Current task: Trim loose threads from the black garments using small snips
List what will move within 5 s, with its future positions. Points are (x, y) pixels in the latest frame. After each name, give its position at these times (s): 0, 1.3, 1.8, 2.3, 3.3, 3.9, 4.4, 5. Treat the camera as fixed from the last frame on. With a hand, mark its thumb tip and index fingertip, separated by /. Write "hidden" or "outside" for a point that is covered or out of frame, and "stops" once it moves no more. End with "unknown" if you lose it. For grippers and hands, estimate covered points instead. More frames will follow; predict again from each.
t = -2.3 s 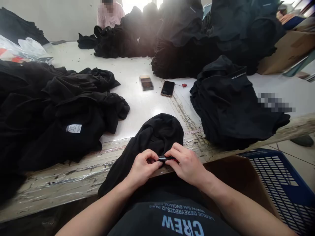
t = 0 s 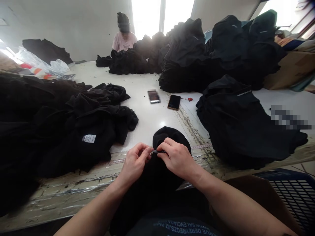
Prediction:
small black thread snips: (157, 152) (227, 122) (209, 125) (203, 139) (171, 162) (177, 161) (188, 152) (189, 161)
black balaclava-like garment: (160, 161) (143, 133) (166, 142) (166, 144) (166, 143) (167, 141) (166, 144) (168, 145)
left hand: (152, 147)/(153, 151) (111, 108)/(110, 110) (149, 191)/(152, 186) (148, 153)/(147, 144) (154, 153)/(153, 154) (160, 157)/(160, 156) (171, 170)/(171, 173) (172, 153)/(170, 162)
right hand: (159, 153)/(158, 152) (209, 125)/(211, 124) (203, 125)/(200, 121) (194, 138)/(189, 136) (170, 165)/(167, 159) (169, 163)/(169, 157) (175, 159)/(174, 149) (178, 165)/(174, 152)

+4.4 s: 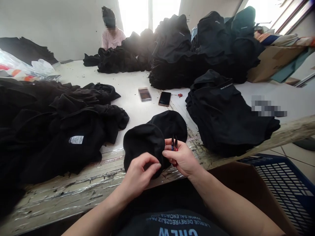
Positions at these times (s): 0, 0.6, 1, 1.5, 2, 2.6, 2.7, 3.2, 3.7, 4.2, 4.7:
small black thread snips: (174, 145) (176, 153) (170, 155) (169, 153) hidden hidden hidden (171, 137) (161, 163) (169, 172) (168, 184)
black balaclava-like garment: (154, 139) (156, 140) (156, 141) (155, 141) (156, 150) (151, 127) (152, 129) (155, 131) (157, 135) (157, 138) (158, 142)
left hand: (159, 163)/(159, 166) (160, 147)/(158, 156) (164, 149)/(163, 156) (160, 153)/(160, 162) (136, 131)/(137, 140) (146, 151)/(144, 147) (148, 161)/(146, 156) (145, 154)/(143, 159) (154, 164)/(153, 172) (150, 163)/(153, 171) (133, 156)/(131, 161)
right hand: (162, 152)/(162, 144) (166, 158)/(162, 146) (174, 157)/(171, 152) (173, 154)/(170, 154) (172, 114)/(175, 111) (180, 113)/(179, 110) (172, 124)/(170, 123) (169, 138)/(168, 134) (161, 166)/(157, 164) (161, 173)/(161, 175) (164, 184)/(163, 187)

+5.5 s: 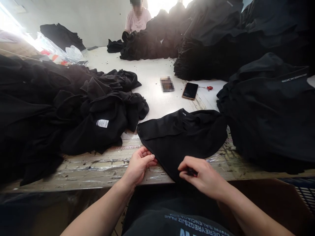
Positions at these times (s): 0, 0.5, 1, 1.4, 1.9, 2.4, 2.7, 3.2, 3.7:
small black thread snips: (190, 172) (171, 139) (170, 139) (169, 140) stops
left hand: (158, 155)/(155, 150) (158, 151)/(154, 159) (153, 156)/(151, 163) (154, 155)/(152, 160) (157, 151)/(153, 158) (153, 150)/(150, 157) (148, 150)/(146, 155) (147, 151)/(148, 156) (153, 153)/(152, 161)
right hand: (181, 172)/(181, 173) (167, 140)/(168, 141) stops

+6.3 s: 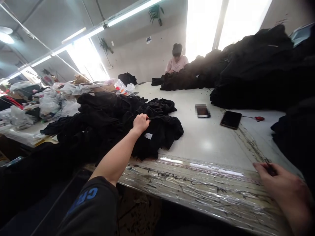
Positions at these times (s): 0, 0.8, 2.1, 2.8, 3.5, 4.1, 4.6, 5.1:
small black thread snips: hidden (246, 181) (237, 179) (230, 185) (247, 182) (306, 173) hidden (261, 166)
black balaclava-like garment: (147, 138) (191, 176) (200, 184) (200, 183) (203, 185) (233, 219) (263, 234) (222, 188)
left hand: (151, 118)/(150, 116) (188, 160)/(187, 160) (211, 182)/(215, 181) (214, 185)/(217, 187) (199, 171)/(199, 159) (240, 224)/(234, 235) (228, 199)/(221, 198) (244, 179)/(232, 184)

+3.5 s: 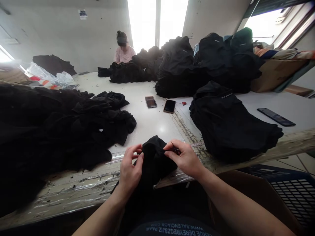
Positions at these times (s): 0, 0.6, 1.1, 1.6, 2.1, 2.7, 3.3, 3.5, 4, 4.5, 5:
small black thread snips: (174, 151) (197, 133) (256, 133) (180, 136) (186, 134) (165, 146) (172, 139) (170, 144) (171, 146) (189, 141) (173, 142)
black balaclava-like garment: (152, 165) (167, 184) (178, 191) (163, 163) (162, 155) (156, 156) (158, 157) (159, 157) (158, 153) (171, 134) (171, 133)
left hand: (146, 156)/(146, 145) (157, 194)/(161, 200) (155, 175)/(152, 175) (171, 150)/(166, 157) (165, 154)/(167, 148) (162, 151)/(164, 148) (162, 151)/(165, 148) (149, 139)/(151, 136) (143, 158)/(142, 164) (137, 137)/(136, 138) (151, 128)/(150, 128)
right hand: (165, 152)/(164, 152) (185, 133)/(185, 133) (210, 145)/(214, 151) (176, 136)/(172, 133) (181, 136)/(181, 137) (165, 147)/(163, 146) (168, 143)/(166, 140) (166, 147)/(167, 147) (170, 145)/(169, 141) (185, 138)/(186, 139) (171, 142)/(169, 140)

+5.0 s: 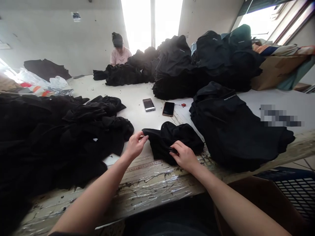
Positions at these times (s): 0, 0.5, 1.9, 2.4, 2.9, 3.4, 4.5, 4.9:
small black thread snips: (174, 151) (165, 170) (162, 178) (160, 178) (176, 186) (176, 207) (169, 176) (169, 178)
black balaclava-like garment: (171, 140) (168, 149) (168, 153) (168, 152) (171, 150) (170, 161) stops
left hand: (149, 136)/(149, 137) (149, 166)/(150, 163) (153, 175)/(156, 181) (153, 175)/(155, 181) (152, 138)/(159, 143) (145, 156)/(145, 161) (156, 182)/(161, 186) (157, 178)/(160, 183)
right hand: (172, 151)/(170, 148) (160, 173)/(159, 169) (163, 179)/(160, 180) (164, 177)/(161, 179) (173, 180)/(164, 181) (182, 206)/(176, 207) (169, 178)/(165, 178) (167, 181)/(163, 176)

